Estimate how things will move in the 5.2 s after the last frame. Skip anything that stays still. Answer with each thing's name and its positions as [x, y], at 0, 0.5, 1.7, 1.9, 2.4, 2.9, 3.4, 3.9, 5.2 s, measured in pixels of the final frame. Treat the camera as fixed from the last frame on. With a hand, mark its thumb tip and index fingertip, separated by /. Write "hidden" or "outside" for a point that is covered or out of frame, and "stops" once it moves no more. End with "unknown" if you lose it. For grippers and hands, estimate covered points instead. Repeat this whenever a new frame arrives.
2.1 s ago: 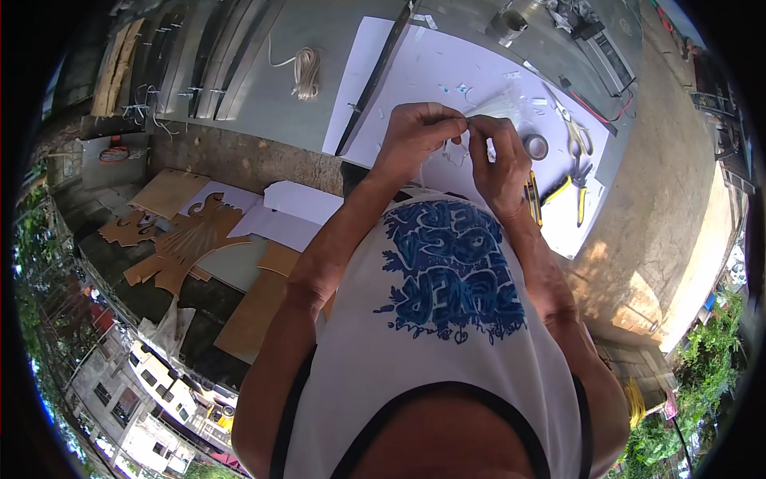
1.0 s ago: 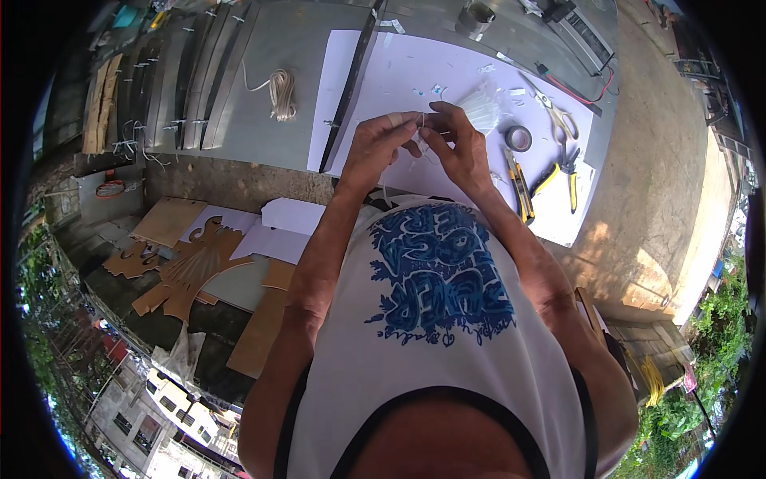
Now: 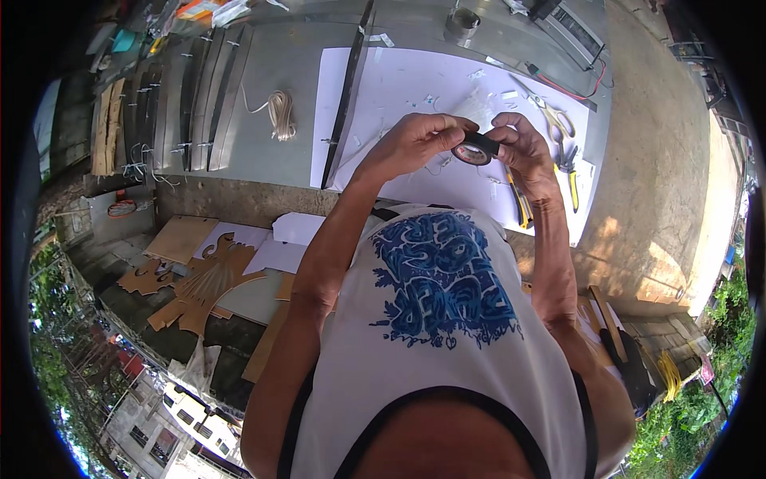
black electrical tape roll: [475, 148] [457, 146] [433, 205] [440, 209] [427, 204] [422, 204] [419, 210] [420, 214] [414, 209]
scissors with pale handles: [548, 113] [548, 113] [548, 113] [548, 113] [548, 112] [561, 124] [482, 144] [470, 137] [502, 217]
left hand: [463, 144]/[473, 124] [451, 158]/[450, 143] [444, 202]/[441, 179] [463, 200]/[468, 153] [451, 202]/[471, 156] [441, 198]/[455, 159] [435, 208]/[450, 162] [443, 216]/[462, 168] [442, 209]/[456, 132]
right hand: [492, 149]/[493, 119] [478, 145]/[469, 146] [478, 159]/[473, 158] [482, 157]/[476, 157] [557, 127]/[561, 120] [565, 132]/[564, 125] [476, 172]/[481, 164] [473, 166]/[475, 153] [513, 245]/[514, 232]

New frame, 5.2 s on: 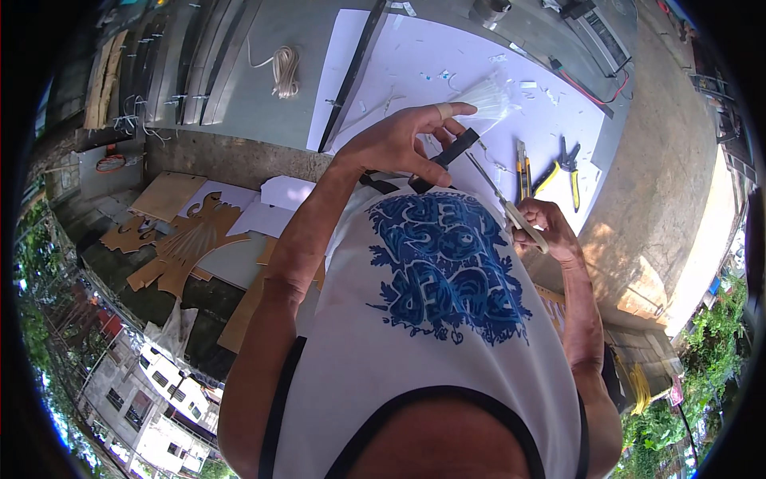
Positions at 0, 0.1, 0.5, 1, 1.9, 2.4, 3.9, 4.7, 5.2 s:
black electrical tape roll: [421, 184] [423, 185] [425, 186] [425, 185] [488, 148] [516, 132] stops
scissors with pale handles: [507, 206] [507, 205] [497, 193] [494, 191] [562, 138] [556, 133] stops
thin white wire with small LED modules: [496, 159] [496, 159] [496, 159] [496, 159] [496, 159] [496, 159] [384, 125] [420, 128] [444, 123]
short piece of black tape: hidden hidden hidden hidden [544, 87] hidden [420, 108] [455, 92] [469, 96]
left hand: [449, 188]/[473, 111] [450, 189]/[474, 112] [451, 190]/[479, 114] [450, 189]/[479, 113] [523, 143]/[546, 89] [503, 141]/[511, 87] [377, 133]/[387, 121] [396, 135]/[396, 131] [440, 122]/[439, 121]
right hand: [513, 236]/[515, 223] [512, 235]/[514, 222] [504, 220]/[503, 209] [501, 218]/[501, 207] [560, 155]/[567, 150] [521, 128]/[534, 111] [428, 105]/[419, 108] [461, 96]/[465, 103] [484, 98]/[484, 93]

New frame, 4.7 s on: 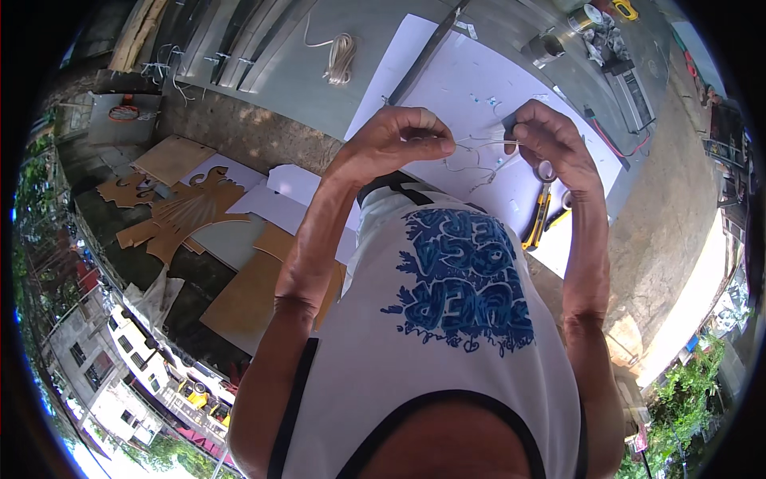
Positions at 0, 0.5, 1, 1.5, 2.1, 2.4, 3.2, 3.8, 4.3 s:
thin white wire with small LED modules: [478, 147] [481, 147] [488, 155] [494, 153] [498, 152] [496, 158] [487, 162] [488, 163] [481, 162]
short piece of black tape: [510, 122] [509, 127] [500, 143] [504, 143] [506, 143] [504, 150] [491, 160] [500, 158] [490, 166]
left hand: [449, 148]/[447, 144] [476, 145]/[473, 144] [479, 157]/[476, 152] [493, 156]/[495, 141] [495, 154]/[493, 146] [490, 154]/[487, 149] [483, 158]/[478, 156] stops
right hand: [516, 127]/[516, 134] [522, 132]/[524, 127] [505, 153]/[500, 148] [510, 153]/[506, 147] [510, 154]/[507, 148] [508, 157]/[504, 152] [497, 170]/[496, 163] [505, 167]/[504, 160] [499, 171]/[492, 172]

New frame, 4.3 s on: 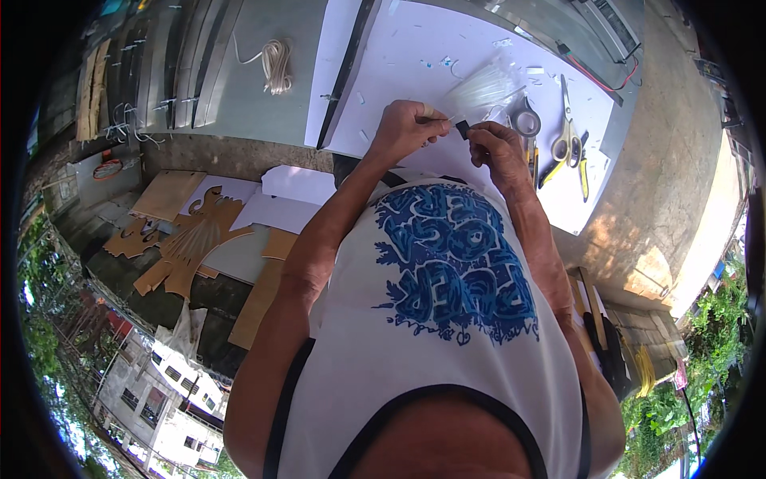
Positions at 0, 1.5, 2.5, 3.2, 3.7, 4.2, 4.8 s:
short piece of black tape: [463, 128] [455, 126] [452, 118] [447, 117] stops
left hand: [448, 126]/[445, 125] [445, 131]/[443, 125] [447, 123]/[444, 117] [438, 118]/[437, 111] [436, 116]/[434, 111] [439, 118]/[438, 111] [435, 112]/[437, 110]
right hand: [473, 133]/[467, 134] [464, 128]/[458, 126] [464, 123]/[457, 119] [459, 110]/[444, 98] [458, 112]/[447, 106] [459, 110]/[450, 101] [458, 108]/[454, 95]

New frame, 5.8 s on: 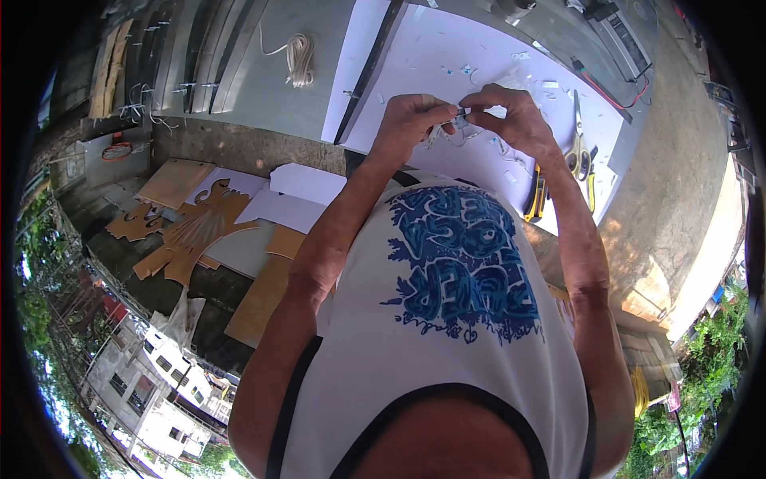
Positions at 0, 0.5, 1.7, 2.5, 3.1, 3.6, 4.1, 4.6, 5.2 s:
left hand: [454, 109]/[456, 115] [455, 110]/[457, 115] [458, 118]/[457, 111] [456, 123]/[453, 117] [451, 119]/[449, 118] [453, 115]/[457, 112] [454, 121]/[457, 110] [463, 123]/[461, 115] [452, 113]/[457, 113]
right hand: [474, 119]/[466, 104] [475, 118]/[466, 108] [467, 112]/[464, 116] [469, 124]/[466, 122] [471, 125]/[463, 109] [472, 117]/[468, 107] [469, 116]/[465, 112] [469, 119]/[472, 116] [474, 120]/[465, 107]

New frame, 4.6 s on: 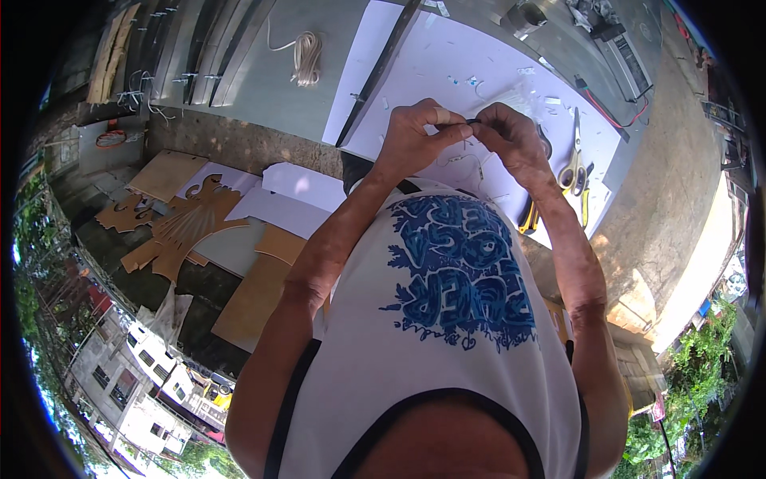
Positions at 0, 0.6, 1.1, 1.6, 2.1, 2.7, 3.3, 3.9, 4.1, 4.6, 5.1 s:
thin white wire with small LED modules: [466, 150] [462, 148] [463, 143] [464, 142] [466, 144] [457, 148] [445, 154] [457, 153] [462, 151] [468, 154] [456, 155]
short piece of black tape: [472, 122] [465, 116] [467, 120] [468, 131] [471, 132] [464, 130] [461, 136] [462, 131] [464, 130] [473, 137] [469, 131]
left hand: [467, 134]/[465, 125] [458, 123]/[462, 124] [459, 134]/[455, 124] [461, 133]/[463, 122] [463, 139]/[463, 128] [455, 128]/[458, 128] [452, 128]/[446, 134] [452, 135]/[455, 129] [454, 137]/[458, 126] [465, 148]/[466, 134] [458, 134]/[460, 132]

